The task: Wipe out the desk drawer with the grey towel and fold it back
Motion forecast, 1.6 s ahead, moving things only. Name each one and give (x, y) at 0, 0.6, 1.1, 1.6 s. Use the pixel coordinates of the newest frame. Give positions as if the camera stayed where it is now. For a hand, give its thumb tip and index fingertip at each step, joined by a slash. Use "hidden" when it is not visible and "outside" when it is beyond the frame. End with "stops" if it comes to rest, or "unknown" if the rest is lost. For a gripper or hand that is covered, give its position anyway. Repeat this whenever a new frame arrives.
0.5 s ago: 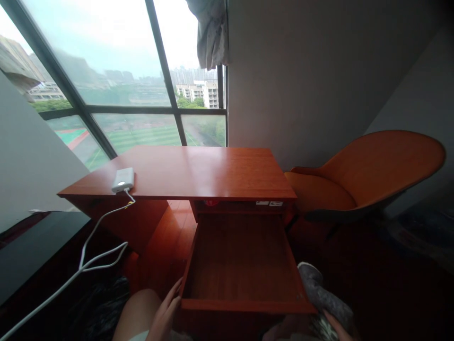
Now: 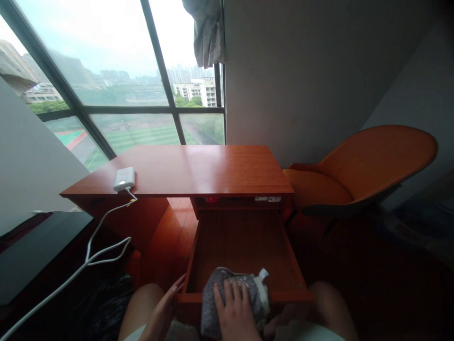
grey towel: (234, 297) (231, 292) (271, 292) (282, 277)
wooden desk drawer: (243, 260) (244, 256) (243, 260) (241, 251)
left hand: (176, 284)/(187, 276) (185, 282)/(188, 275) (186, 285)/(188, 275) (191, 269)/(190, 262)
right hand: (213, 333)/(215, 286) (211, 327)/(211, 290) (271, 302)/(255, 286) (286, 286)/(267, 271)

